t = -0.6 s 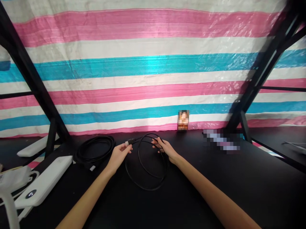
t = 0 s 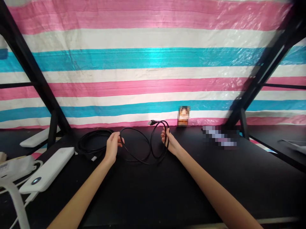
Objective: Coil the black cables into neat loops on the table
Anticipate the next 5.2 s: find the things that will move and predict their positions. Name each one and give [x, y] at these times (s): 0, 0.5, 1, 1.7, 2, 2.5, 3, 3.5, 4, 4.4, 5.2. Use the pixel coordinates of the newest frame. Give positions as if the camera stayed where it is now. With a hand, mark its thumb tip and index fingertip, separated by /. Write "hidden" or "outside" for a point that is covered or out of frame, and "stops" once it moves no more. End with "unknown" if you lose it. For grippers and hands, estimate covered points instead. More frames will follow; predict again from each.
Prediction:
black HDMI cable: [146, 144] [148, 140] [148, 142] [151, 146] [152, 148] [146, 144] [158, 130] [163, 123] [165, 131] [152, 122] [191, 101]
left hand: [120, 133]/[122, 137] [133, 140]/[134, 145] [130, 139]/[129, 140] [132, 143]/[133, 139] [133, 142]/[133, 139] [129, 140]/[131, 142] [132, 139]/[133, 137] [142, 147]/[139, 146] [149, 134]/[143, 137] [133, 125]/[131, 139] [146, 140]/[138, 144]
right hand: [166, 126]/[163, 128] [167, 126]/[165, 128] [166, 126]/[163, 128] [163, 132]/[155, 132] [163, 137]/[158, 141] [137, 143]/[147, 148] [161, 100]/[163, 106] [175, 83]/[175, 87] [161, 99]/[173, 108] [163, 96]/[177, 100] [228, 69]/[240, 85]

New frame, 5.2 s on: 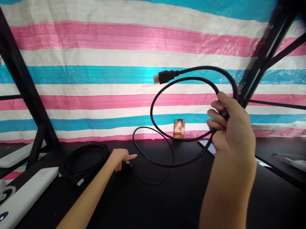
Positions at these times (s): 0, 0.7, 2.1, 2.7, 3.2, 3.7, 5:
black HDMI cable: [184, 121] [198, 106] [145, 131] [142, 136] [135, 148] [134, 153] [123, 141]
left hand: [140, 156]/[132, 161] [143, 155]/[141, 159] [38, 110]/[54, 115] [46, 98]/[60, 109] unknown
right hand: [216, 94]/[229, 109] [234, 91]/[244, 109] [229, 112]/[220, 124] [204, 102]/[199, 112] [151, 134]/[154, 141] [151, 153]/[158, 158] [144, 133]/[144, 131]

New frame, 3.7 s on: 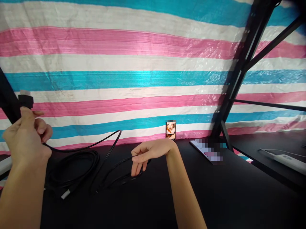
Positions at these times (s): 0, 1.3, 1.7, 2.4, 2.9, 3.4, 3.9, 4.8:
black HDMI cable: [115, 162] [106, 149] [119, 154] [119, 154] [124, 143] [122, 150] [117, 132] [127, 142]
right hand: [131, 161]/[141, 165] [129, 139]/[129, 137] [126, 139]/[125, 137] [126, 140]/[125, 139] [123, 135]/[126, 135] [122, 133]/[125, 122] [132, 112]/[133, 122] [134, 118]/[132, 120]

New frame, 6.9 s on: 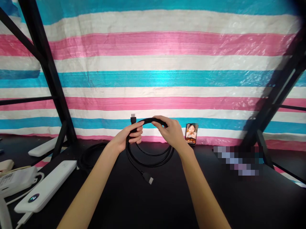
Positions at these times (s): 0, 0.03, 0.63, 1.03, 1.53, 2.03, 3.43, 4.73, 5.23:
black HDMI cable: [150, 142] [150, 143] [151, 132] [152, 146] [150, 150] [143, 124] [153, 152] stops
black HDMI cable: [94, 156] [94, 156] [94, 156] [94, 156] [94, 156] [94, 156] [94, 156] [98, 157] [101, 156]
left hand: [145, 122]/[138, 131] [144, 121]/[138, 130] [141, 120]/[130, 131] [154, 133]/[141, 138] [155, 136]/[146, 142] [131, 119]/[123, 130] [155, 152]/[158, 155] [120, 143]/[118, 142] [108, 140]/[107, 138]
right hand: [152, 121]/[151, 120] [153, 120]/[152, 119] [161, 113]/[161, 119] [150, 121]/[156, 134] [145, 123]/[151, 135] [160, 112]/[163, 125] [161, 153]/[161, 148] [156, 166]/[150, 152] [149, 165]/[145, 149]

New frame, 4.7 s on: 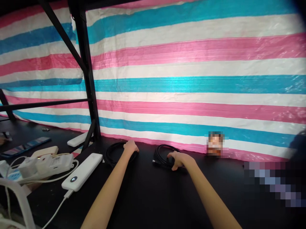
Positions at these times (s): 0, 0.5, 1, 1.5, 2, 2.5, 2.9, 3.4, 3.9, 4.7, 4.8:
black HDMI cable: [120, 154] [122, 154] [122, 152] [133, 142] [169, 136] [178, 138] [163, 128] [160, 130] [162, 132] [147, 145] [149, 147]
left hand: [138, 144]/[136, 143] [128, 140]/[126, 138] [121, 139]/[119, 137] [137, 124]/[134, 122] [156, 114]/[155, 115] [155, 114]/[153, 117] [127, 103]/[126, 104] [126, 101]/[127, 107] [135, 101]/[134, 111] [112, 95]/[121, 102] [116, 97]/[124, 102]
right hand: [175, 173]/[167, 157] [170, 169]/[165, 153] [171, 172]/[166, 154] [156, 153]/[157, 135] [170, 123]/[163, 134] [185, 120]/[178, 129] [193, 116]/[183, 119] [181, 124]/[175, 130] [180, 124]/[173, 131] [162, 138]/[160, 146] [160, 140]/[159, 147]

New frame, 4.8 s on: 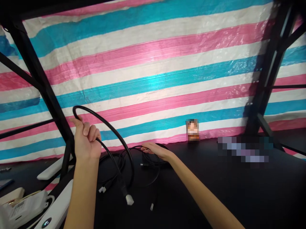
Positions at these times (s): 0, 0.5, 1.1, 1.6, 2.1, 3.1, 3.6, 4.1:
black HDMI cable: [123, 156] [126, 163] [149, 130] [149, 137] [161, 137] [150, 135] [154, 130] [153, 156]
left hand: [73, 114]/[83, 117] [89, 115]/[94, 120] [79, 121]/[82, 125] [132, 129]/[130, 124] [149, 145]/[148, 147] [127, 128]/[127, 127] [138, 138]/[133, 138] [143, 138]/[145, 140]
right hand: [141, 143]/[141, 150] [136, 152]/[141, 158] [192, 106]/[196, 99] [165, 112]/[163, 107] [189, 104]/[185, 112] [159, 127]/[153, 118] [177, 107]/[174, 99] [152, 135]/[146, 132]

